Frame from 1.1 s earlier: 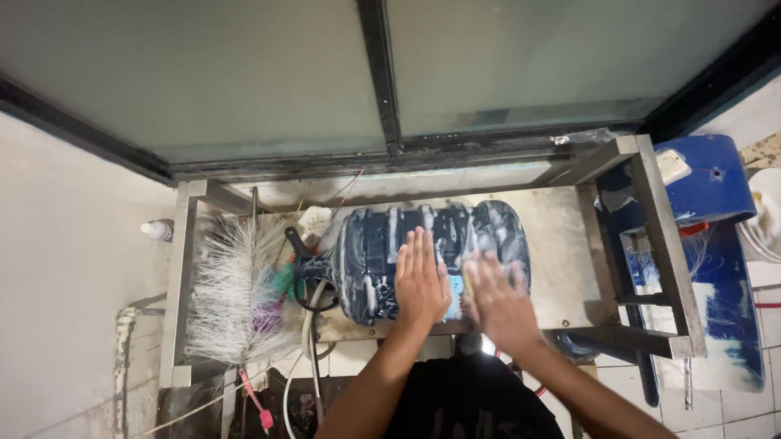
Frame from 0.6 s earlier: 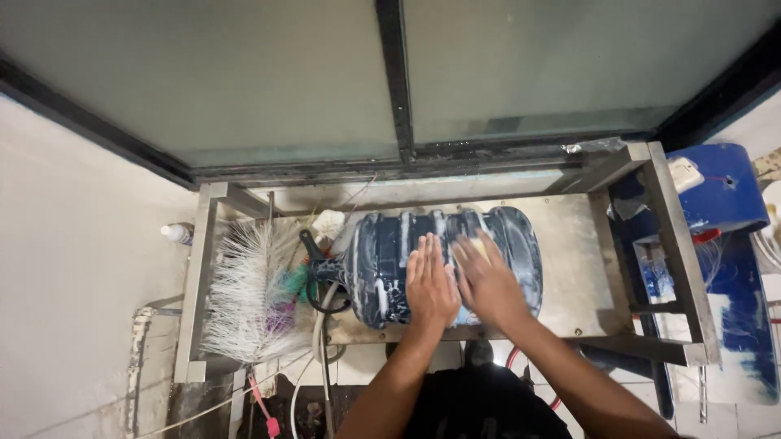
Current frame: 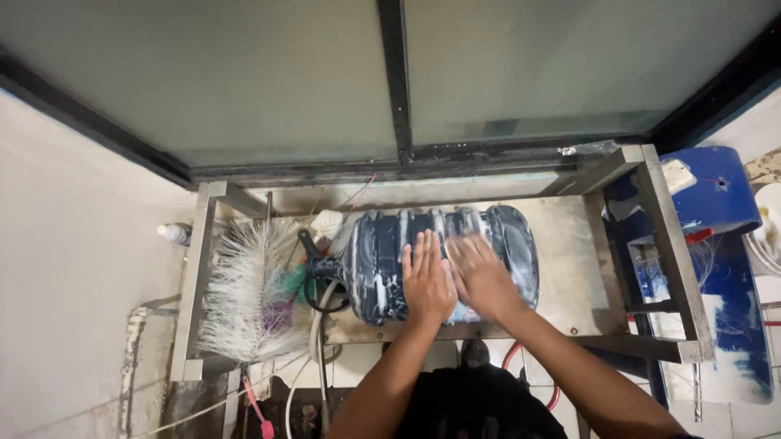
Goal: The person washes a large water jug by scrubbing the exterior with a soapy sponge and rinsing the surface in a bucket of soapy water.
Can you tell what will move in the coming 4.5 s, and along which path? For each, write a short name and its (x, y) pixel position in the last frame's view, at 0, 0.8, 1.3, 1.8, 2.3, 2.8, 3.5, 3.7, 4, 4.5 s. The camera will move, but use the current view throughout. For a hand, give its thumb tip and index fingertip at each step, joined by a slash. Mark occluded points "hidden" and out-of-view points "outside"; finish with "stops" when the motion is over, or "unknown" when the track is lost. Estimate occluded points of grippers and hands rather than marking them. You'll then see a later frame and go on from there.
soapy yellow sponge: (466, 254) (478, 288) (474, 306) (448, 269) (458, 214) (439, 225) (414, 219) (398, 246) (404, 241) (404, 287)
left hand: (445, 262)/(433, 234) (436, 257)/(432, 229) (432, 247)/(430, 218) (428, 242)/(430, 216) (424, 251)/(428, 224) (383, 242)/(375, 221) (375, 240)/(373, 223) (372, 237)/(371, 222) (368, 237)/(369, 224) (364, 237)/(368, 225)
right hand: (457, 270)/(453, 242) (459, 302)/(455, 272) (455, 309)/(452, 289) (437, 283)/(434, 259) (433, 225)/(439, 203) (423, 233)/(434, 227) (398, 216)/(413, 224) (389, 270)/(388, 245) (390, 260)/(391, 233) (392, 303)/(383, 270)

